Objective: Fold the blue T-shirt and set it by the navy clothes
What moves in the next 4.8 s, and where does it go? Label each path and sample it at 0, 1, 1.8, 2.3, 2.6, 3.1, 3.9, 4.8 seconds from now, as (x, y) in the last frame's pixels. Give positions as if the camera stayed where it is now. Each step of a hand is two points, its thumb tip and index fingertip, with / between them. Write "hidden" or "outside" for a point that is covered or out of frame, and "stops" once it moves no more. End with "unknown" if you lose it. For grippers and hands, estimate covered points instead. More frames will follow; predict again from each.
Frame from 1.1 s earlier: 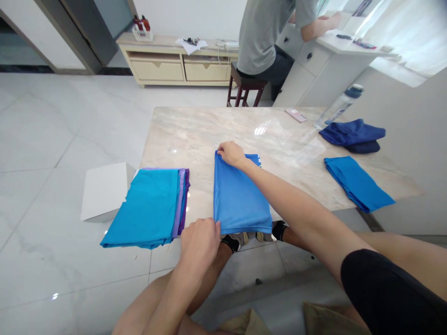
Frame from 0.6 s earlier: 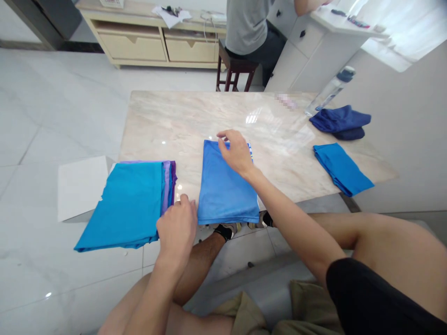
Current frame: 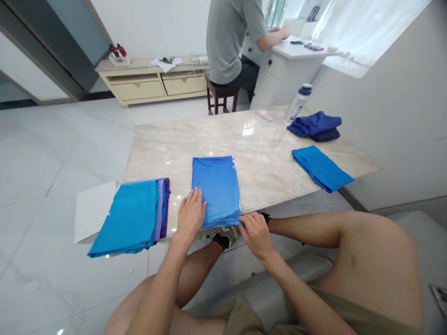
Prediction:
blue T-shirt: (217, 192) (215, 191) (242, 155) (255, 174) (248, 160) (258, 168) (247, 179) (241, 210)
left hand: (204, 201)/(202, 190) (206, 181)/(196, 188) (213, 138)/(189, 147) (243, 157)/(203, 159) (215, 146)/(185, 148) (188, 116)/(156, 134) (228, 185)/(201, 168) (227, 212)/(208, 201)
right hand: (240, 221)/(237, 219) (225, 181)/(236, 186) (282, 120)/(285, 139) (299, 133)/(294, 139) (304, 129)/(302, 103) (364, 107)/(350, 83) (287, 149)/(281, 145) (259, 194)/(260, 191)

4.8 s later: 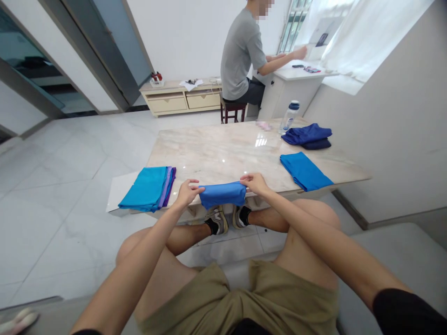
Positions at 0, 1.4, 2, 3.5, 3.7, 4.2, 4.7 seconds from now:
blue T-shirt: (223, 194) (221, 185) (222, 189) (321, 142) (309, 150) (300, 164) (304, 169)
left hand: (208, 189)/(198, 183) (216, 182)/(217, 175) (197, 187)/(195, 181) (200, 192)/(200, 187) (200, 192)/(200, 186) stops
right hand: (238, 183)/(240, 181) (227, 183)/(224, 176) (229, 178)/(236, 172) (342, 125)/(348, 126) (329, 147)/(331, 149) (315, 167)/(314, 169) (321, 175)/(321, 178)

